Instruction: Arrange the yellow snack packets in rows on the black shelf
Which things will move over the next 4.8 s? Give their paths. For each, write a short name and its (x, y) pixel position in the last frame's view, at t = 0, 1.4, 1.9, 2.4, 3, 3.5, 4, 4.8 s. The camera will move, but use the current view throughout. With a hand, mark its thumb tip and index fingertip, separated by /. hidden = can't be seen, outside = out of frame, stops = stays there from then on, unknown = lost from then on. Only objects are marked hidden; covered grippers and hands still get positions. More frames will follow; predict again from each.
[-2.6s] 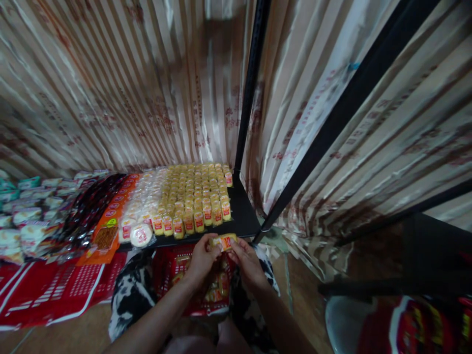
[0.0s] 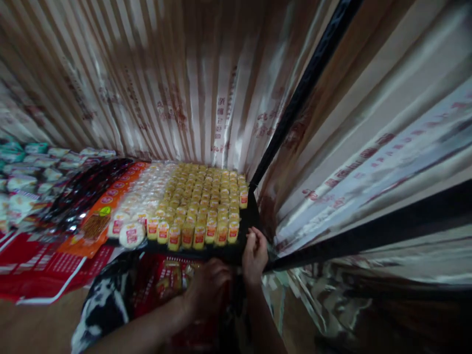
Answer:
yellow snack packet: hidden hidden (189, 285) (195, 275) (205, 280) (242, 240) (252, 211) (248, 199)

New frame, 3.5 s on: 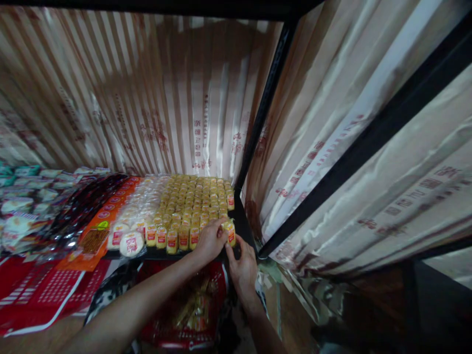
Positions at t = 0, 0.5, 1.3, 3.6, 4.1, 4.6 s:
yellow snack packet: (230, 233) (237, 210) (234, 202) (232, 206) stops
left hand: (225, 232)/(227, 220) (231, 215)/(235, 203) (233, 209)/(235, 208) unknown
right hand: (229, 244)/(234, 236) (235, 216)/(240, 214) (235, 209)/(235, 210) unknown

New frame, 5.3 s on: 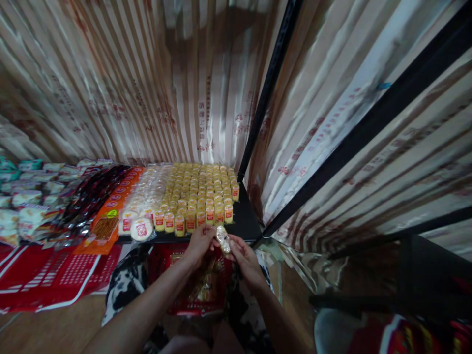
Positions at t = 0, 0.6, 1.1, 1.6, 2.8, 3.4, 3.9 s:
yellow snack packet: (223, 240) (229, 234) (235, 228) (241, 210) (238, 199) (237, 194) (235, 190)
left hand: (220, 227)/(216, 231) (224, 224)/(222, 225) (237, 216)/(232, 214) (242, 208)/(244, 200) (237, 206)/(242, 203) (236, 206)/(240, 199) (236, 205)/(239, 200)
right hand: (229, 241)/(225, 237) (238, 237)/(231, 238) (240, 233)/(243, 225) (241, 216)/(247, 208) (238, 203)/(240, 196) (244, 192)/(239, 189) (244, 188)/(239, 185)

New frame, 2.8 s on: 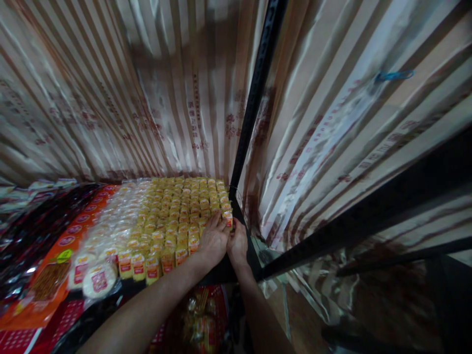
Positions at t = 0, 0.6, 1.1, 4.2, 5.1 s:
yellow snack packet: (229, 220) (227, 214) (225, 208) (225, 219) (225, 219)
left hand: (227, 235)/(233, 230) (225, 236)/(230, 224) (226, 234)/(229, 225) (173, 313)/(180, 313) (179, 299)/(184, 292)
right hand: (229, 228)/(232, 217) (234, 216)/(229, 208) (235, 211)/(230, 203) unknown

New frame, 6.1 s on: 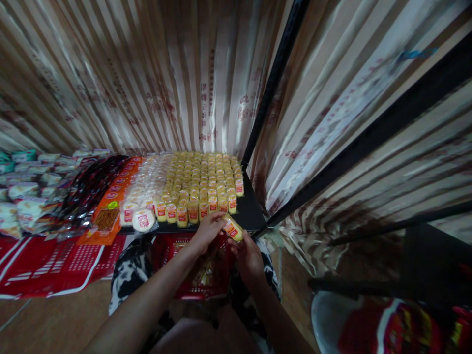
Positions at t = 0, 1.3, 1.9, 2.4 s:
yellow snack packet: (232, 229) (248, 194) (242, 191) (242, 191)
left hand: (226, 220)/(229, 216) (242, 206)/(247, 200) (240, 209)/(245, 204) (241, 213)/(247, 212)
right hand: (242, 230)/(234, 230) (246, 198)/(251, 193) (241, 194)/(245, 190) (242, 194)/(245, 189)

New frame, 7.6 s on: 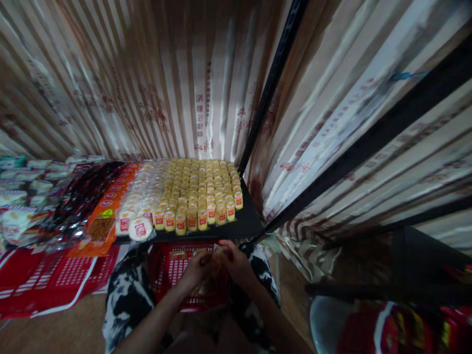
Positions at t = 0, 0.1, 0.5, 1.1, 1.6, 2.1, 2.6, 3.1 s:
yellow snack packet: (217, 256) (219, 250) (222, 243) (242, 227) (245, 210) (240, 208) stops
right hand: (221, 254)/(218, 244) (223, 249)/(222, 239) (230, 242)/(232, 232) (240, 237)/(243, 226) (243, 216)/(247, 209) (238, 212)/(243, 205) (241, 212)/(246, 205) (257, 212)/(249, 206)

